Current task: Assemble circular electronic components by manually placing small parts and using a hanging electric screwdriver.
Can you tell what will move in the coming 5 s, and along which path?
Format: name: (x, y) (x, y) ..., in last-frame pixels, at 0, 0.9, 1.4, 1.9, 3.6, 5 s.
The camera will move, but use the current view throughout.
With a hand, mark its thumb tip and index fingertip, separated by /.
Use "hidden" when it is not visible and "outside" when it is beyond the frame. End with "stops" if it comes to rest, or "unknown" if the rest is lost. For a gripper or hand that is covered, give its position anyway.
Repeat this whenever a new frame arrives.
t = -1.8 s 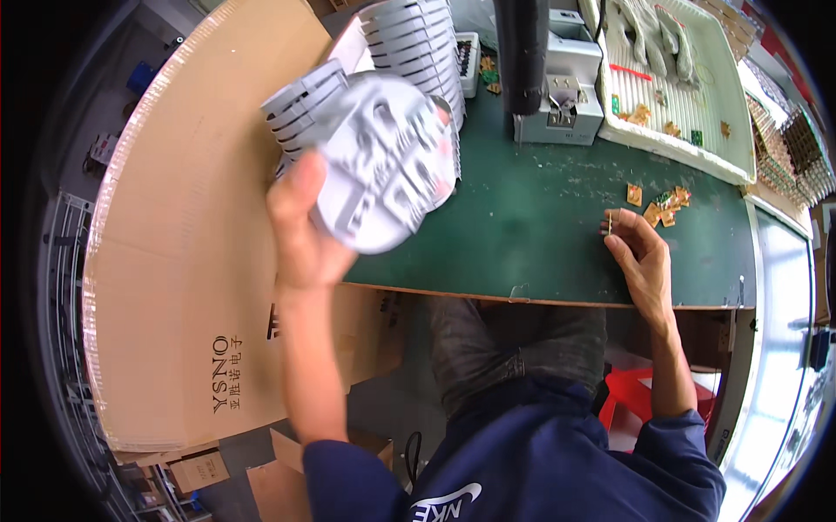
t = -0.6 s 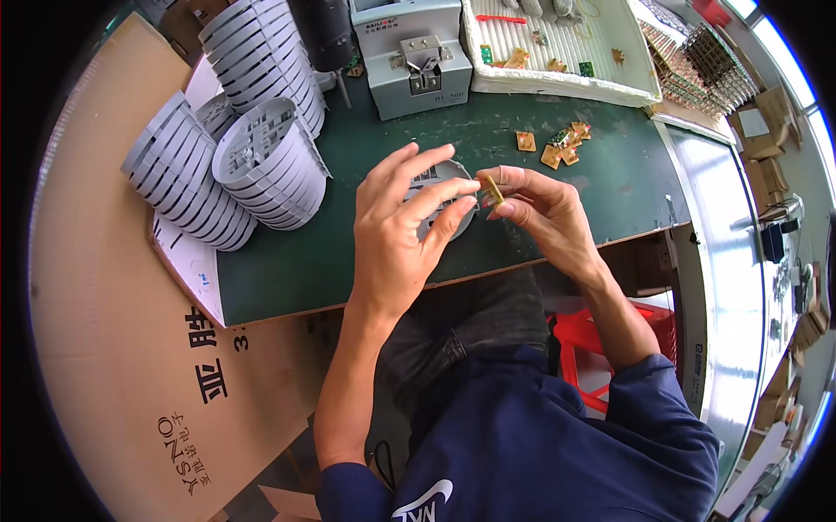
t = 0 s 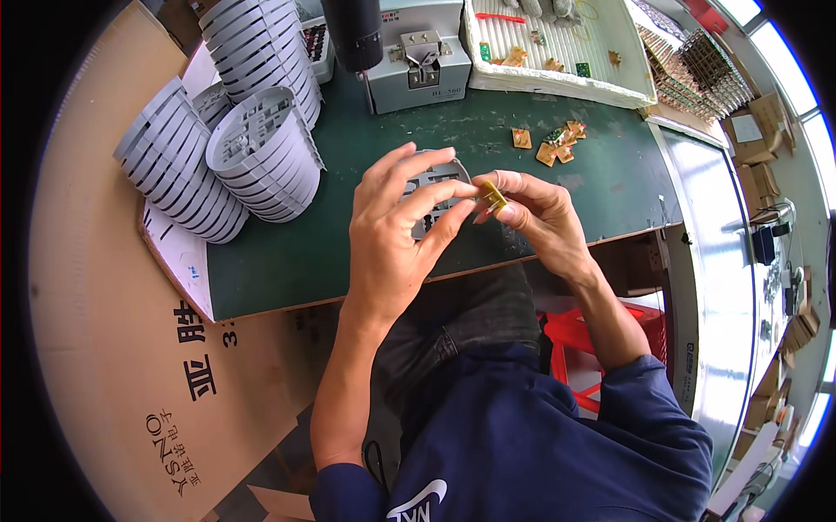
round gray plastic housing: (435, 193) (431, 198) (429, 196) (433, 193) (426, 191) (721, 264)
round gray plastic housing: (251, 129) (251, 129) (251, 129) (251, 129) (251, 129) (262, 111)
black hanging electric screwdriver: (353, 31) (353, 31) (353, 31) (360, 15) (418, 65) (284, 45)
small green and tan circuit board: (491, 196) (425, 161) (423, 164) (426, 163) (426, 165) hidden
left hand: (465, 207)/(462, 187) (464, 226)/(410, 163) (464, 225)/(411, 167) (465, 224)/(412, 166) (463, 226)/(412, 166) (286, 143)/(256, 111)
right hand: (495, 211)/(476, 180) (435, 169)/(426, 144) (448, 168)/(440, 143) outside (364, 61)/(383, 60) (715, 259)/(728, 244)

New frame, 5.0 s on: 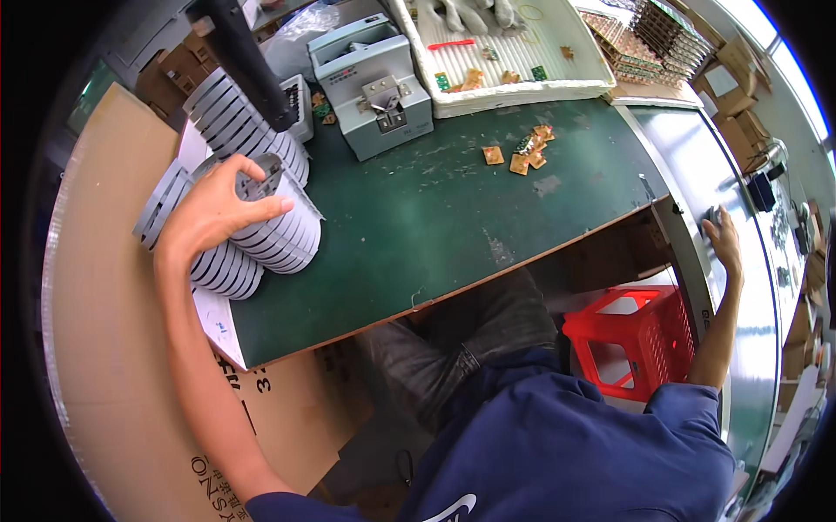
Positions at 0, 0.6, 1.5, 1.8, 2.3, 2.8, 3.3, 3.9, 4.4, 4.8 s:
round gray plastic housing: (715, 222) (708, 355) stops
round gray plastic housing: (259, 183) (365, 286) (374, 266) (378, 266) (364, 350) outside hidden hidden hidden hidden
round gray plastic housing: hidden (259, 206) (259, 206) (259, 206) (259, 206) (259, 206) (259, 206) (255, 185) (349, 271) (364, 257)
small green and tan circuit board: (492, 155) (479, 170) (455, 196) (455, 200) (464, 190) (477, 173) (470, 189) stops
left hand: (285, 208)/(253, 182) (337, 306)/(355, 243) (317, 260)/(379, 222) (321, 261)/(383, 222) (314, 370)/(379, 301) outside (286, 469)/(265, 410) (288, 205)/(245, 193) (283, 274)/(352, 226) (308, 258)/(367, 220)
right hand: (709, 219)/(718, 201) (491, 166)/(490, 140) (458, 209)/(449, 187) (464, 207)/(454, 183) (475, 197)/(465, 173) (483, 181)/(472, 161) (479, 198)/(469, 175) (476, 202)/(470, 177) unknown

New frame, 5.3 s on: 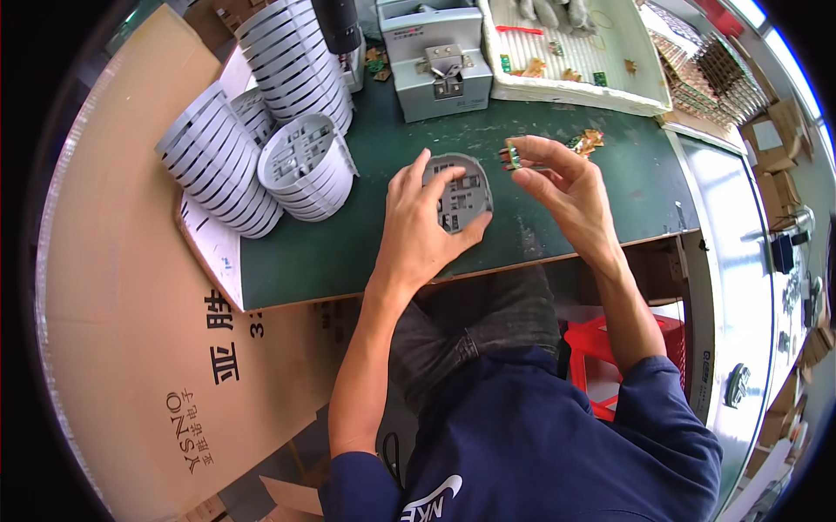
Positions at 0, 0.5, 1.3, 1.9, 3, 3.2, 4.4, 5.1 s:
black hanging electric screwdriver: (336, 25) (336, 25) (336, 25) (336, 25) (444, 16) (445, 30) (456, 72) (440, 74)
small green and tan circuit board: (511, 158) (495, 185) (449, 166) stops
left hand: (486, 221)/(459, 165) (479, 193)/(474, 177) (491, 228)/(427, 159) (494, 224)/(438, 170) unknown
right hand: (515, 176)/(508, 146) (500, 202)/(486, 168) (463, 175)/(454, 148) (474, 176)/(470, 160) outside outside (417, 52)/(433, 61) (402, 71)/(417, 78)

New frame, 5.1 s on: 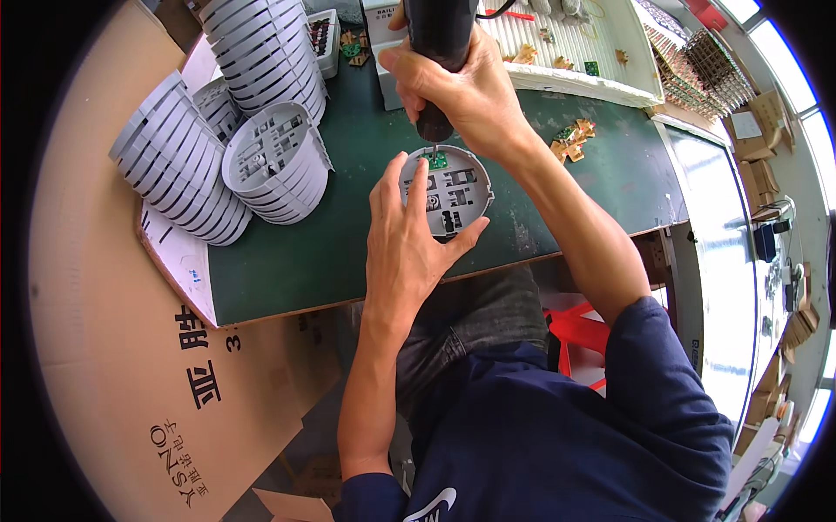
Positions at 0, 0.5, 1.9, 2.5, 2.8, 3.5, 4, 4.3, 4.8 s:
round gray plastic housing: (445, 191) (732, 362) stops
round gray plastic housing: (266, 145) (266, 145) (410, 188) (370, 213) (415, 201) (438, 187) stops
black hanging electric screwdriver: (439, 55) (451, 20) outside stops
small green and tan circuit board: (557, 155) (557, 155) (557, 155) (550, 155) (538, 161) (498, 183) (471, 204) (489, 202) (482, 182)
left hand: (476, 220)/(421, 162) (394, 190)/(345, 137) (349, 167)/(418, 150) (289, 189)/(392, 163) (399, 207)/(417, 172) (479, 203)/(465, 177) (475, 222)/(466, 178) (468, 222)/(462, 199) (460, 221)/(440, 186)
right hand: (388, 53)/(402, 62) (394, 37)/(407, 20) (585, 169)/(565, 142) (537, 158)/(539, 135) (541, 148)/(510, 140) (498, 204)/(479, 162) (490, 202)/(454, 189) (500, 211)/(464, 190) (489, 200)/(468, 173)

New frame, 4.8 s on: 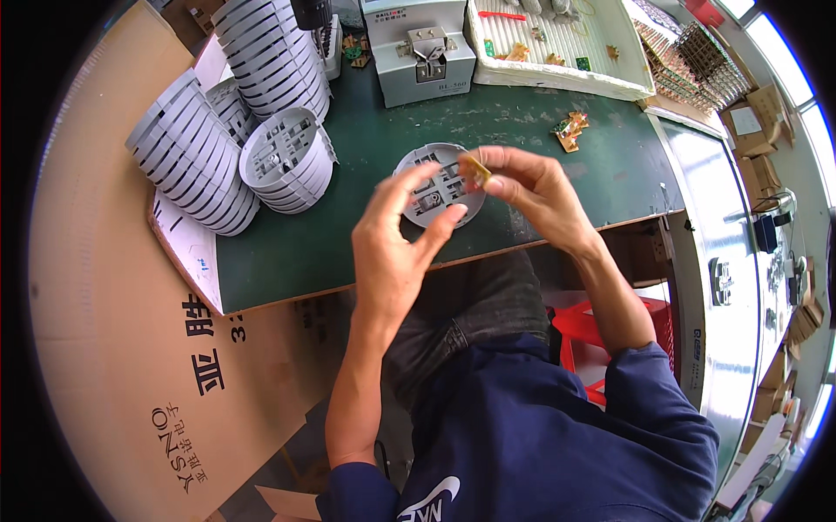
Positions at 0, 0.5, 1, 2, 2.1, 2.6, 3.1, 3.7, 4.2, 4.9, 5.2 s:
round gray plastic housing: (439, 187) (440, 191) (441, 186) (443, 185) (442, 186) (444, 186) (443, 186) (444, 185) (440, 187) (731, 228) (731, 251)
round gray plastic housing: (280, 146) (280, 146) (280, 146) (280, 146) (280, 146) (280, 146) (280, 146) (280, 146) (287, 142) (397, 172) (384, 175)
black hanging electric screwdriver: (311, 14) (311, 14) (311, 14) (425, 3) (425, 6) (441, 52) (417, 63) (405, 42) outside stops
small green and tan circuit board: (474, 168) (425, 159) (423, 160) (430, 158) (429, 157) (428, 158) (427, 158) (430, 159) (431, 157) hidden hidden
left hand: (455, 206)/(435, 174) (475, 216)/(410, 156) (479, 217)/(411, 166) (476, 219)/(411, 163) (476, 220)/(412, 164) (476, 217)/(409, 162) (475, 219)/(409, 163) (464, 217)/(401, 156) (309, 168)/(269, 130) (333, 172)/(395, 129) (303, 154)/(407, 128)
right hand: (482, 186)/(462, 161) (438, 167)/(423, 143) (444, 168)/(432, 149) outside outside (392, 10)/(412, 25) (363, 42)/(388, 47) (339, 37)/(366, 35) (408, 172)/(403, 98) (736, 216)/(737, 214) (636, 154)/(637, 140)

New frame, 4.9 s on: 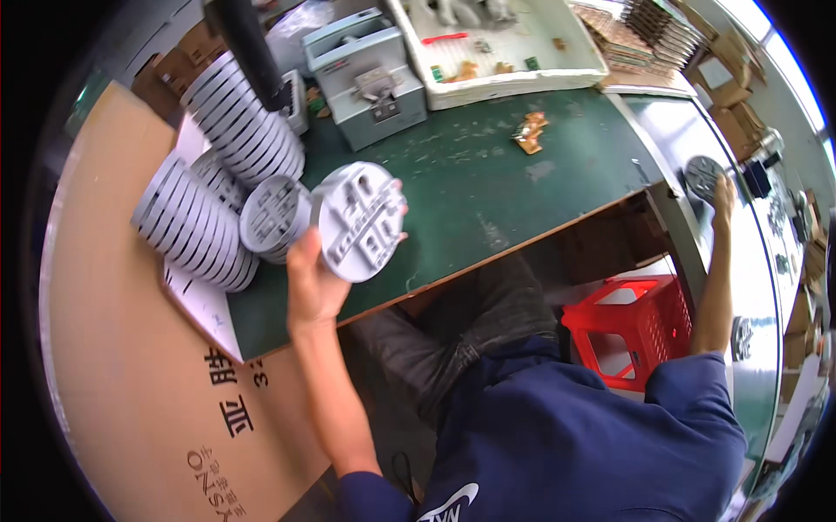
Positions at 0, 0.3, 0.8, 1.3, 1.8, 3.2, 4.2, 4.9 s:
round gray plastic housing: (704, 179) (683, 206) stops
round gray plastic housing: (357, 221) (349, 224) (347, 238) (398, 215) (385, 216) stops
black hanging electric screwdriver: (248, 50) (248, 50) (248, 50) (248, 50) (248, 50) (248, 50) (248, 50) (352, 54)
small green and tan circuit board: (529, 144) (529, 144) (491, 147) (480, 159) (434, 211) (384, 194) (365, 202) (367, 198)
left hand: (302, 234)/(351, 181) (276, 222)/(361, 176) (280, 243)/(353, 190) (443, 222)/(393, 182) (419, 209)/(439, 190) (434, 240)/(344, 201) (429, 229)/(366, 202) (434, 234)/(363, 205)
right hand: (708, 164)/(710, 163) (588, 138)/(587, 123) (491, 153)/(508, 138) (480, 171)/(475, 145) (440, 228)/(425, 188) (405, 194)/(381, 175) (396, 183)/(376, 174) outside

